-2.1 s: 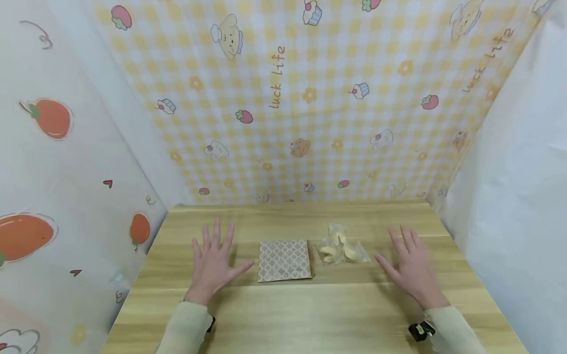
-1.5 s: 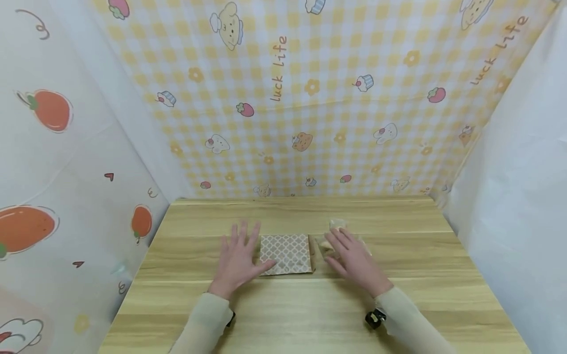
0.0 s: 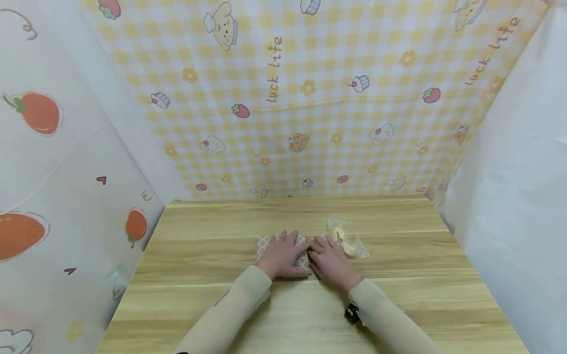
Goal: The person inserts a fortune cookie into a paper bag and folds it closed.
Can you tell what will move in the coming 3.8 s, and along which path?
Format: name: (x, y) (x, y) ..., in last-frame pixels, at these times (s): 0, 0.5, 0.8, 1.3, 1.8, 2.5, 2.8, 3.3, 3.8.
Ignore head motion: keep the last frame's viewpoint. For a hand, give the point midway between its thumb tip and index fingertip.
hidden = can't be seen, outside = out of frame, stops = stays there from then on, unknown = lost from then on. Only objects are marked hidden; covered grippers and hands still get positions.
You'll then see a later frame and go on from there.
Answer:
left hand: (307, 259) (309, 260) (308, 264) (302, 268) (301, 263) (289, 258) stops
right hand: (305, 260) (306, 261) (307, 261) (307, 262) (305, 260) (305, 261) (305, 258) (325, 245) (324, 249)

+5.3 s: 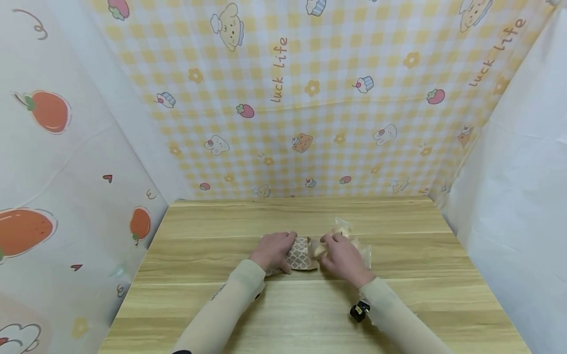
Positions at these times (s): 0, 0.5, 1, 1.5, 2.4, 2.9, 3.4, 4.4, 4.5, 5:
right hand: (319, 251) (312, 256) (307, 252) (306, 253) (302, 257) (300, 260) (297, 261) (292, 261) (292, 262) (302, 260)

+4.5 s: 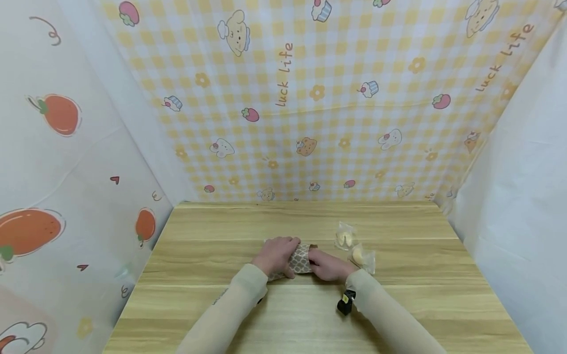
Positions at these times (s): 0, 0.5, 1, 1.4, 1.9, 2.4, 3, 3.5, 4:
wrapped fortune cookie: (361, 257) (361, 257) (361, 257) (361, 257) (361, 258) (359, 254) (347, 252) (330, 253) (319, 256)
right hand: (295, 265) (305, 264) (334, 254) (362, 257) (366, 265) (363, 267) (347, 263) (331, 261) (322, 259)

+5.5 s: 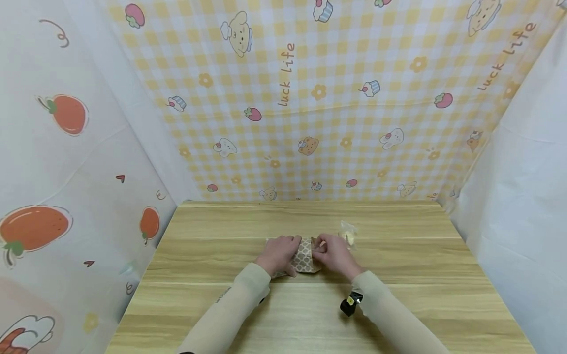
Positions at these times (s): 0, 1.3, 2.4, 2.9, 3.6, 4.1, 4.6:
right hand: (310, 254) (305, 257) (302, 258) stops

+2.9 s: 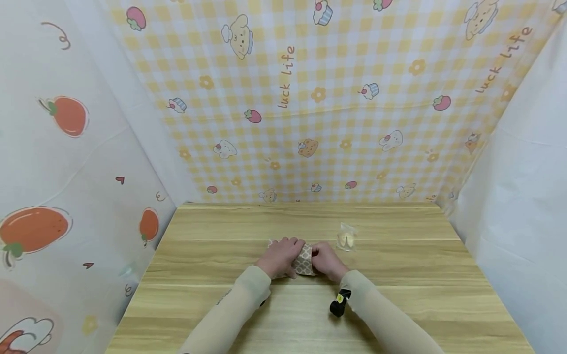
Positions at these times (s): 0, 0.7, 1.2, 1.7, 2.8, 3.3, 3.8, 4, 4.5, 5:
right hand: (301, 262) (299, 259) (298, 260) (298, 261) (297, 265) (297, 263) (306, 257) (314, 256) (337, 242) (351, 227)

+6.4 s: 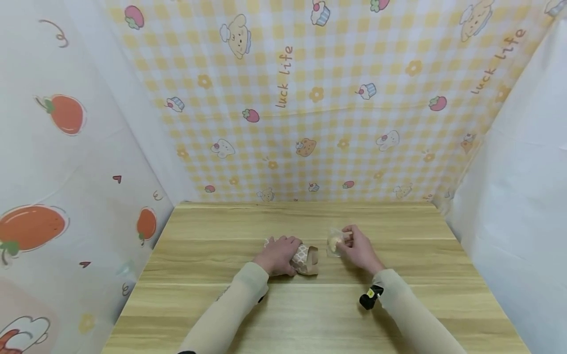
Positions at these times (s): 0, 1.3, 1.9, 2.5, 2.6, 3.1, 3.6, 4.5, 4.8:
wrapped fortune cookie: (336, 243) (314, 257) (313, 257) (312, 258) (312, 258) hidden hidden hidden hidden
right hand: (338, 239) (313, 257) (309, 257) (306, 252) (307, 252) (306, 257) (304, 257) (298, 259) (298, 262)

